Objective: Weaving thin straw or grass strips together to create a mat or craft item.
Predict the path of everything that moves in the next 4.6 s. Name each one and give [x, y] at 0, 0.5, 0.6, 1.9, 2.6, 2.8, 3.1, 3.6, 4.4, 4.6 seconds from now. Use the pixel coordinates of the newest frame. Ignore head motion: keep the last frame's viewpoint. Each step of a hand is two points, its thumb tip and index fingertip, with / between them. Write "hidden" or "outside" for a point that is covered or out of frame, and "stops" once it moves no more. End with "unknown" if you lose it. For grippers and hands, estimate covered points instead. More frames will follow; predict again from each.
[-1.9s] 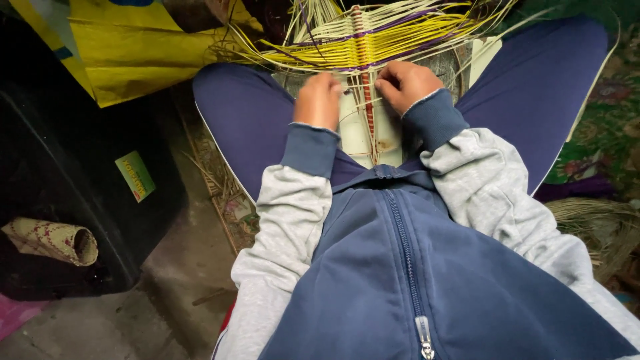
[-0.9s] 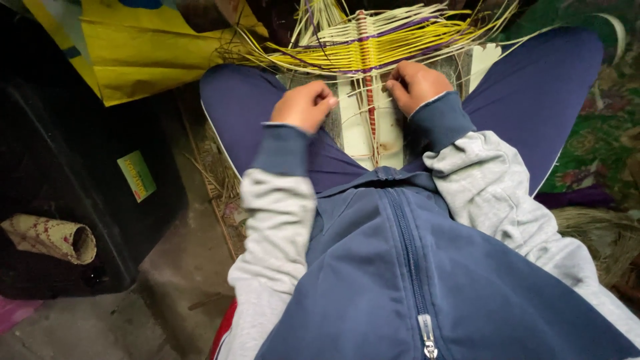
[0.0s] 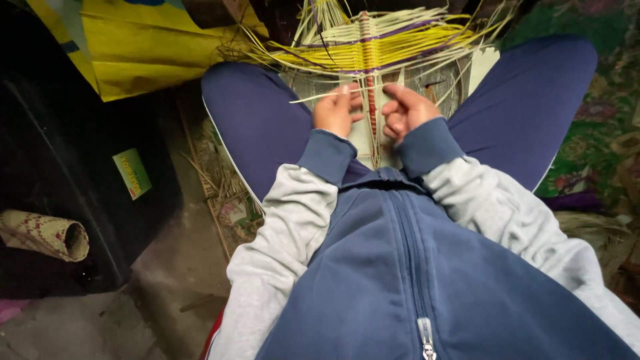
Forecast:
pale straw strip: [425, 74] [401, 82] [390, 83] [380, 81] [371, 83] [372, 83] [374, 81] stops
left hand: [345, 88]/[354, 85] [343, 87]/[351, 87] [325, 90]/[336, 89] [349, 86]/[351, 88] [322, 91]/[331, 93] [350, 77]/[350, 87] [326, 91]/[336, 90] [328, 84]/[338, 90] [338, 85]/[339, 88] [355, 83]/[352, 86]
right hand: [398, 88]/[387, 86] [382, 86]/[383, 88] [391, 82]/[392, 85] [391, 79]/[393, 83] [393, 80]/[394, 83] [391, 80]/[391, 83] [394, 78]/[395, 81] [390, 79]/[392, 81] [399, 75]/[399, 74] [396, 73]/[396, 75]

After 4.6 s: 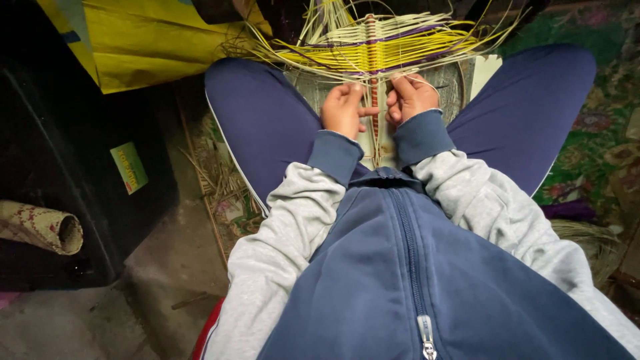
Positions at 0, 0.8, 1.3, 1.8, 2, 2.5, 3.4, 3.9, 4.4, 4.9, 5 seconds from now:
pair of pale straw strips: hidden hidden hidden hidden hidden hidden hidden hidden [314, 15] outside [315, 26]
left hand: [355, 85]/[352, 88] [337, 89]/[335, 89] [326, 81]/[341, 86] [344, 87]/[347, 89] [339, 89]/[343, 90] [339, 84]/[347, 89] [353, 95]/[347, 88] [312, 66]/[313, 65] [310, 36]/[298, 52] [278, 43]/[278, 26] [315, 65]/[318, 73]
right hand: [395, 75]/[396, 78] [401, 77]/[402, 78] [420, 71]/[409, 80] [391, 82]/[394, 85] [391, 82]/[394, 84] [390, 83]/[391, 87] [381, 82]/[383, 85] [401, 90]/[402, 86] [401, 88]/[394, 87] [395, 89]/[391, 89] [387, 93]/[383, 90]

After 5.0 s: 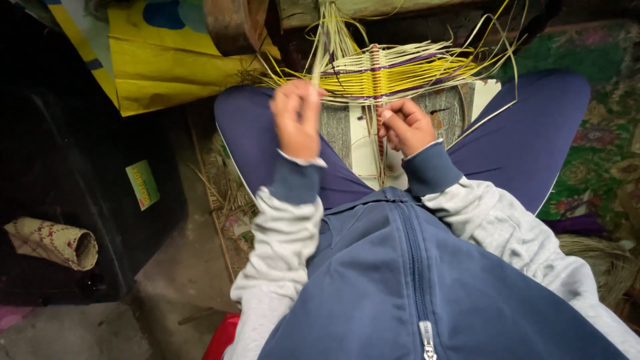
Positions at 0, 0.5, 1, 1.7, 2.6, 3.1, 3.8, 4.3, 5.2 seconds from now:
pair of pale straw strips: [319, 55] [358, 79] [347, 94] [399, 113] [424, 91] [420, 96] [421, 95] [423, 96] [418, 95]
left hand: [319, 90]/[322, 97] [371, 148]/[367, 158] [291, 101]/[300, 95] [368, 110]/[366, 101] [373, 118]/[373, 117] [366, 111]/[362, 102] [367, 110]/[362, 106] [355, 106]/[350, 99] [365, 108]/[360, 102]
right hand: [387, 113]/[383, 110] [377, 116]/[371, 127] [375, 143]/[376, 160] [374, 126]/[371, 107] [364, 115]/[364, 105] [373, 114]/[377, 116] [372, 116]/[372, 114] [388, 122]/[388, 124] [366, 111]/[365, 109]

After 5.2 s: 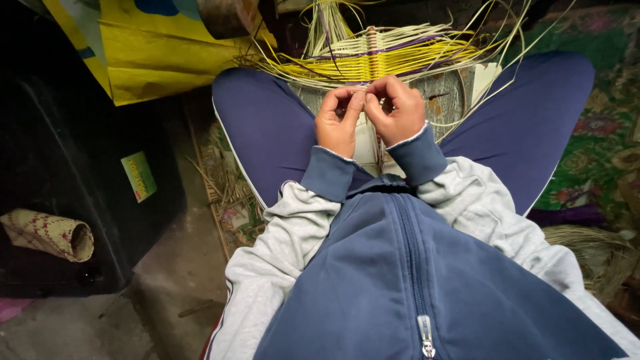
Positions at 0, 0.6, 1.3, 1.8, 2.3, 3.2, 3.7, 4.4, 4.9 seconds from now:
pair of pale straw strips: [420, 80] [420, 82] [406, 93] [395, 100] [375, 90] [371, 97] [370, 93] [373, 101] [372, 101]
left hand: [364, 93]/[360, 87] [355, 95]/[353, 91] [266, 92]/[265, 89] [372, 102]/[369, 98] [301, 92]/[298, 91] [364, 98]/[363, 99] [322, 89]/[320, 88] [366, 102]/[364, 99] [348, 92]/[344, 88]
right hand: [366, 96]/[364, 94] [362, 102]/[364, 101] [391, 97]/[394, 98] [370, 101]/[372, 102] [402, 88]/[403, 88] [369, 103]/[371, 104] [390, 96]/[393, 97] [379, 105]/[380, 106] [384, 104]/[387, 104]

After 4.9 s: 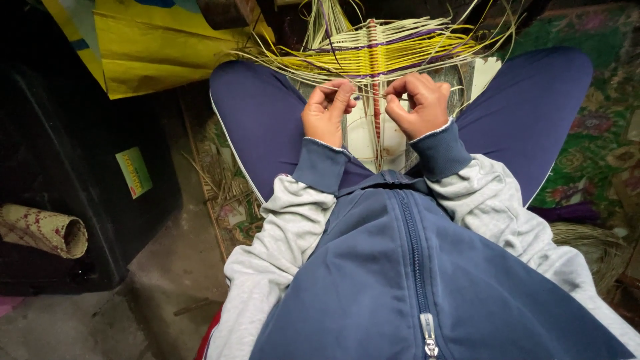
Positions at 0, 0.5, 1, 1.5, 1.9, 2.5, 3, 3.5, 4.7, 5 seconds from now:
pair of pale straw strips: [373, 95] [372, 94] [372, 91] [373, 83] [367, 89] [364, 93] [365, 89] [367, 81] [367, 89] [367, 88]
left hand: [349, 86]/[344, 81] [355, 87]/[351, 86] [341, 85]/[341, 85] [330, 83]/[331, 86] [359, 93]/[351, 94] [361, 90]/[354, 93] [350, 89]/[344, 93] [346, 85]/[344, 81] [362, 92]/[361, 89] [364, 91]/[361, 89]
right hand: [385, 97]/[389, 97] [381, 97]/[383, 94] [394, 95]/[393, 88] [416, 84]/[416, 81] [372, 95]/[374, 89] [369, 94]/[371, 90] [378, 86]/[382, 85] [383, 88]/[385, 87] [379, 89]/[378, 87] [376, 91]/[377, 86]

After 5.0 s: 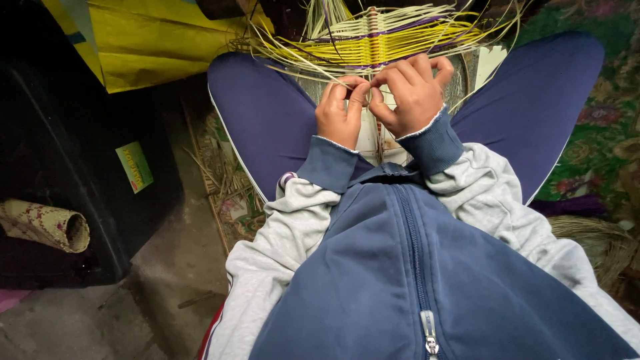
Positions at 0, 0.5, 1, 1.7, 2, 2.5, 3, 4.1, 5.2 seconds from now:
pair of pale straw strips: [368, 85] [368, 87] [371, 72] [364, 80] [366, 75] [372, 72] [360, 80] [364, 83] [360, 88]
left hand: [365, 88]/[362, 86] [360, 90]/[361, 86] [316, 76]/[316, 74] [350, 83]/[347, 81] [342, 81]/[341, 82] [321, 79]/[320, 77] [338, 81]/[338, 78] [360, 87]/[359, 82] [350, 87]/[345, 88]
right hand: [377, 88]/[378, 83] [379, 87]/[379, 85] [416, 74]/[414, 73] [373, 80]/[373, 78] [383, 74]/[386, 73] [426, 63]/[427, 65] [367, 90]/[364, 82] stops

